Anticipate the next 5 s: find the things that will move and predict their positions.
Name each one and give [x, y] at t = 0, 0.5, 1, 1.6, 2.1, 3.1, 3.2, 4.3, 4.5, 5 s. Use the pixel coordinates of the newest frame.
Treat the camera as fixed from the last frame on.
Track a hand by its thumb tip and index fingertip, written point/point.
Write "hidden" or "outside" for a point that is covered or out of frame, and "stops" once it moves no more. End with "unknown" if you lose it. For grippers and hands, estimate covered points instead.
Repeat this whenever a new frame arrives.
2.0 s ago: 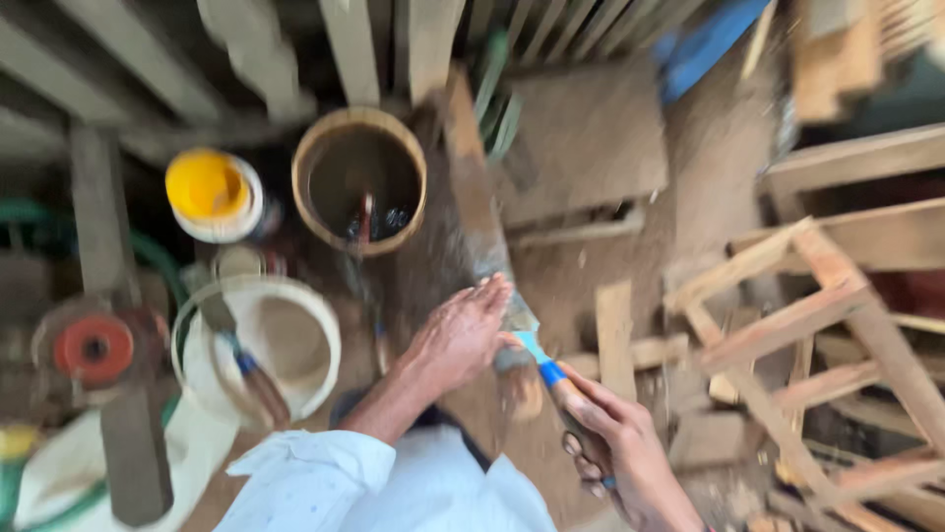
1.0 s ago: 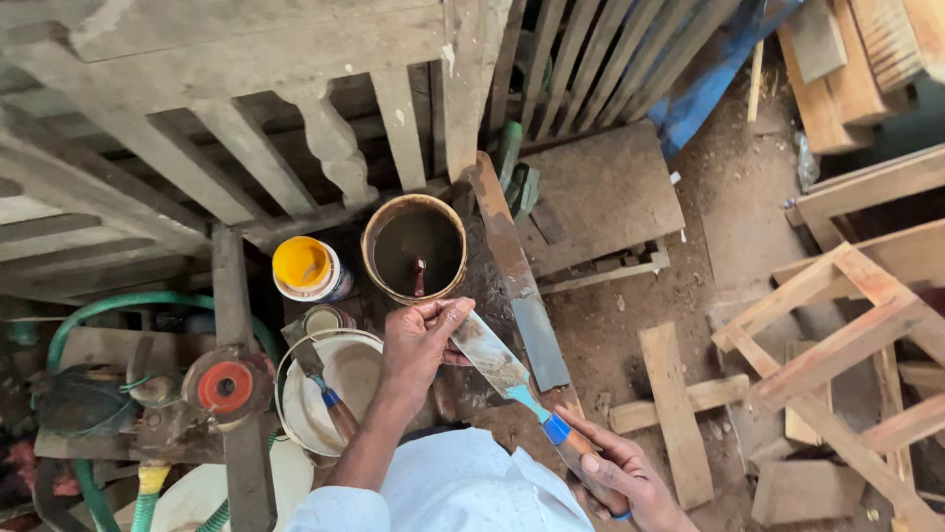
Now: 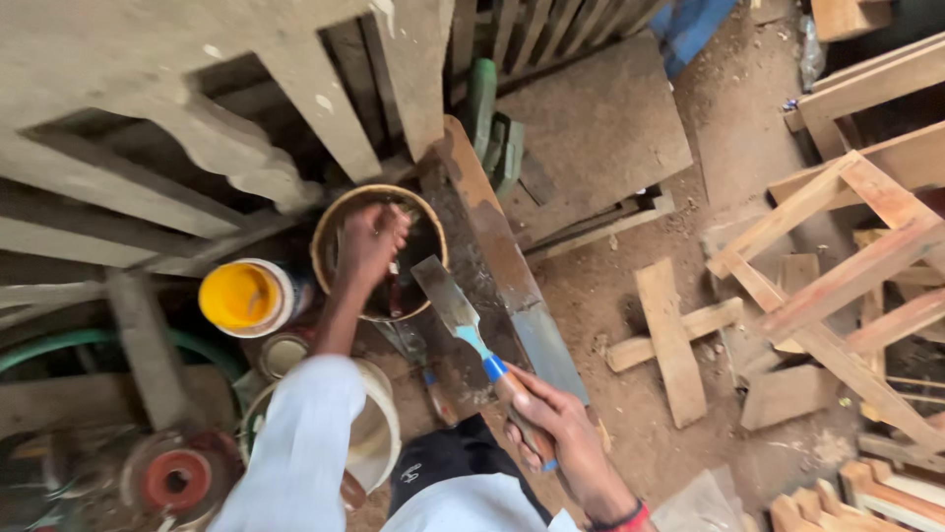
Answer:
wide chisel with turquoise neck and blue-collared wooden handle: [490, 361] [462, 348] [464, 345] [471, 391] [538, 445] [562, 496] [567, 502] [573, 498] [574, 503] [583, 476]
left hand: [397, 208]/[408, 225] [381, 264]/[389, 225] [371, 214]/[386, 220] [323, 272]/[350, 240] [504, 370]/[519, 331] [616, 478]/[611, 390] [624, 481]/[623, 399] [620, 488]/[630, 455] [610, 484]/[618, 454] [589, 468]/[602, 399]
right hand: [520, 395]/[499, 366] [486, 383]/[473, 356] [487, 406]/[486, 348] [506, 454]/[500, 403] [513, 473]/[560, 417] [516, 492]/[550, 410] [518, 495]/[551, 415] [532, 482]/[516, 467] [533, 481]/[516, 470] [585, 497]/[555, 458]

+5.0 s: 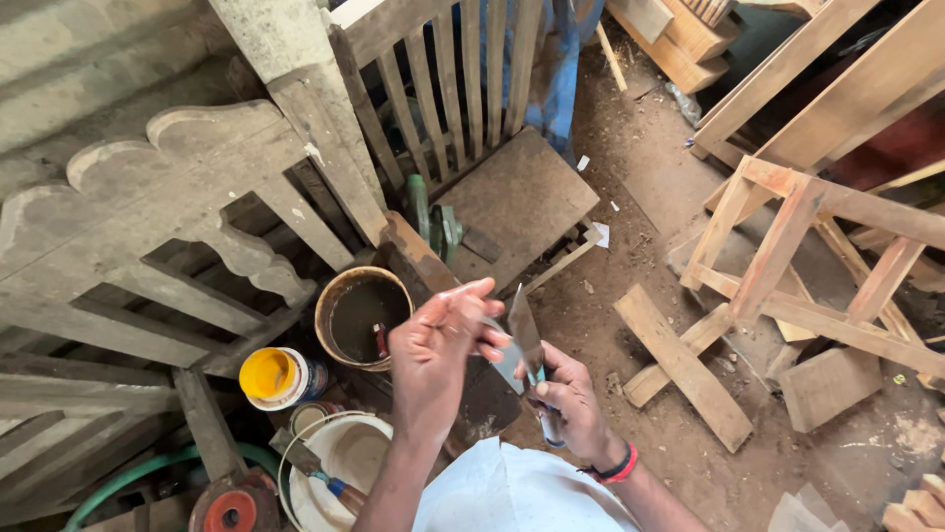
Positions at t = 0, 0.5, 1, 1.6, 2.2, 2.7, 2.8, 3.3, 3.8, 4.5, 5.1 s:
wide chisel with turquoise neck and blue-collared wooden handle: [539, 378] [537, 379] [532, 376] [533, 384] [534, 384] [529, 362] [532, 363] [553, 359] [544, 365] [546, 383] [551, 376]
left hand: [473, 306]/[485, 283] [530, 337]/[523, 287] [519, 331]/[511, 285] [510, 280]/[498, 256] [506, 283]/[495, 253] [490, 297]/[493, 267] [481, 302]/[488, 275] [472, 305]/[485, 290] [485, 321]/[492, 293] [515, 326]/[516, 306] [517, 331]/[515, 307]
right hand: [542, 389]/[519, 375] [549, 395]/[515, 386] [545, 393]/[500, 371] [538, 370]/[487, 358] [537, 372]/[488, 354] [526, 371]/[500, 348] [524, 369]/[515, 363] [543, 367]/[534, 333] [545, 375]/[518, 365] [557, 391]/[501, 363] [559, 384]/[512, 356]

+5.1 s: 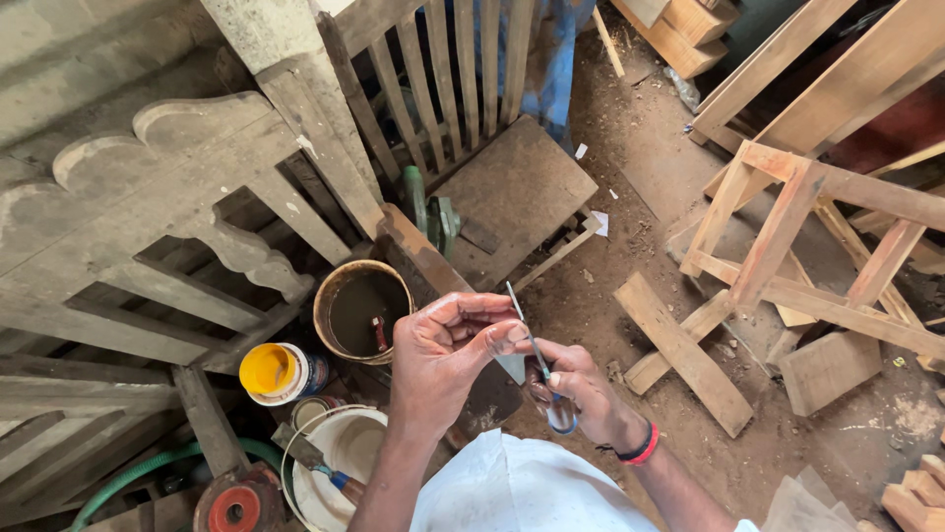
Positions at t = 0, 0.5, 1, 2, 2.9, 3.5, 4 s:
wide chisel with turquoise neck and blue-collared wooden handle: [545, 371] [550, 362] [555, 349] [504, 338] [538, 339] [615, 375] [618, 372]
left hand: [509, 326]/[507, 302] [499, 326]/[502, 302] [466, 329]/[464, 330] [391, 290]/[389, 282] [433, 324]/[432, 290] [423, 285]/[422, 287] [567, 381]/[557, 345]
right hand: [553, 378]/[507, 350] [556, 371]/[543, 373] [556, 364]/[531, 316] [497, 338]/[495, 312] [540, 347]/[535, 336] [614, 381]/[602, 362] [621, 380]/[615, 369]

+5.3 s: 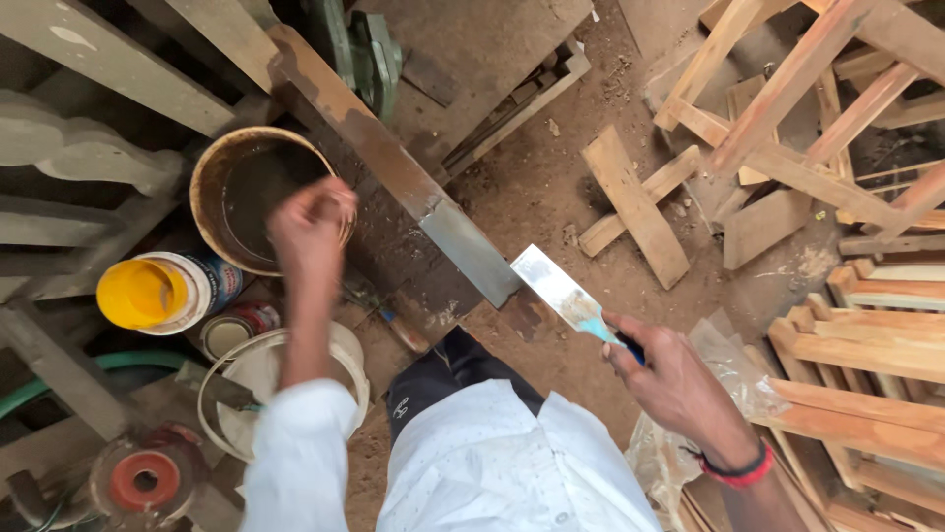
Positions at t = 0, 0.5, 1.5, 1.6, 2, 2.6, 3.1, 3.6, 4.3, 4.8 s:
wide chisel with turquoise neck and blue-collared wooden handle: [611, 337] [604, 346] [610, 325] [607, 323] [607, 324] [599, 350] [568, 350] [560, 345] [578, 365] [577, 372]
left hand: [339, 203]/[346, 192] [500, 313]/[503, 293] [312, 181]/[317, 168] [307, 181]/[311, 180] [378, 203]/[381, 197] [527, 337]/[514, 282] [519, 337]/[500, 284] [537, 336]/[500, 277] [552, 353]/[509, 293] [540, 347]/[498, 289]
right hand: [606, 347]/[606, 321] [600, 353]/[595, 318] [597, 333]/[602, 303] [592, 330]/[599, 303] [601, 334]/[602, 306] [588, 359]/[584, 327] [593, 377]/[566, 340] [608, 375]/[580, 346] [601, 375]/[582, 349] [613, 394]/[591, 368]

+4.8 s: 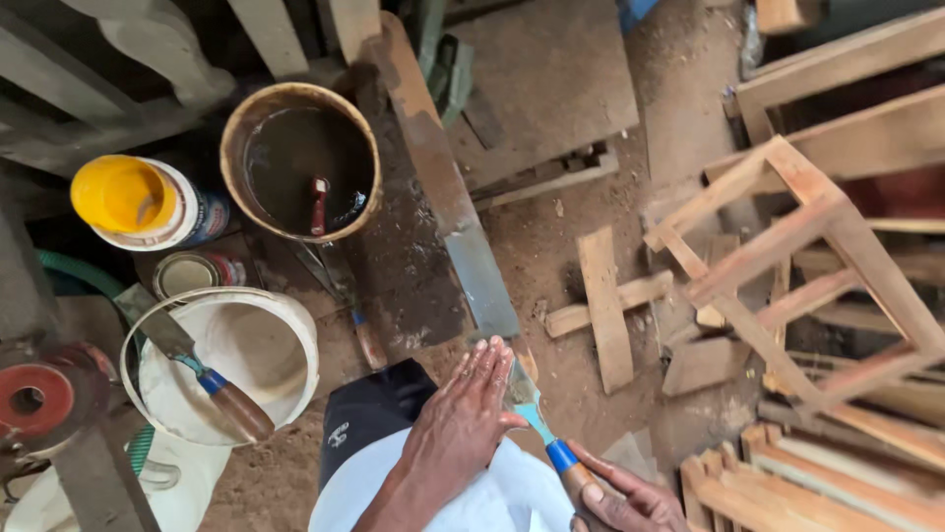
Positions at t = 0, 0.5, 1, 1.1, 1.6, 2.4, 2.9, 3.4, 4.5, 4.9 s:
wide chisel with turquoise neck and blue-collared wooden handle: [554, 446] [549, 462] [546, 452] [546, 434] [552, 452] [517, 358] [513, 355] [520, 361] [503, 367] [523, 394]
left hand: [525, 409]/[500, 338] [513, 420]/[490, 354] [511, 416]/[489, 346] [514, 403]/[492, 336] [524, 429]/[499, 358] [486, 342]/[469, 283] [485, 338]/[466, 281] [484, 337]/[467, 278] [474, 347]/[459, 288] [467, 364]/[486, 346]
right hand: [584, 479]/[564, 445] [568, 480]/[553, 439] [569, 476]/[557, 435] [575, 464]/[565, 436] [578, 479]/[563, 443] [557, 396]/[533, 366] [549, 384]/[527, 361] [558, 400]/[539, 371] [538, 401]/[515, 369] [570, 436]/[537, 397]

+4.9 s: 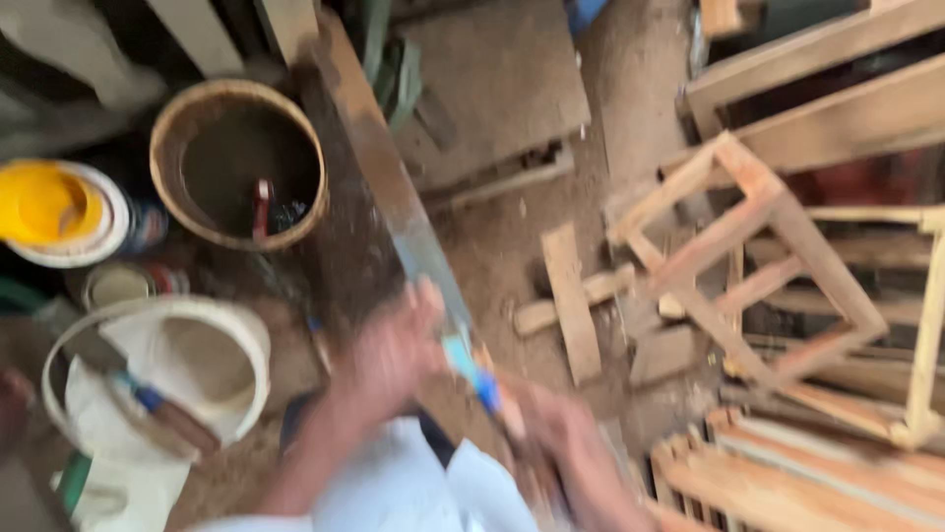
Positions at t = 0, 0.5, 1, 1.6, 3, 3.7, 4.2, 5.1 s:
wide chisel with turquoise neck and blue-collared wooden handle: [481, 383] [501, 431] [507, 445] [500, 405] [473, 379] [506, 428] [500, 439] [473, 330]
left hand: [425, 355]/[445, 336] [459, 388]/[452, 327] [483, 416]/[455, 341] [454, 383]/[454, 352] [430, 356]/[428, 310] [479, 404]/[455, 330] [464, 404]/[442, 332] [439, 321]/[427, 261]
right hand: [527, 423]/[495, 386] [533, 467]/[519, 423] [529, 480]/[517, 433] [535, 434]/[517, 394] [511, 408]/[490, 372] [519, 427]/[519, 391] [513, 451]/[501, 403] [510, 369]/[489, 336]

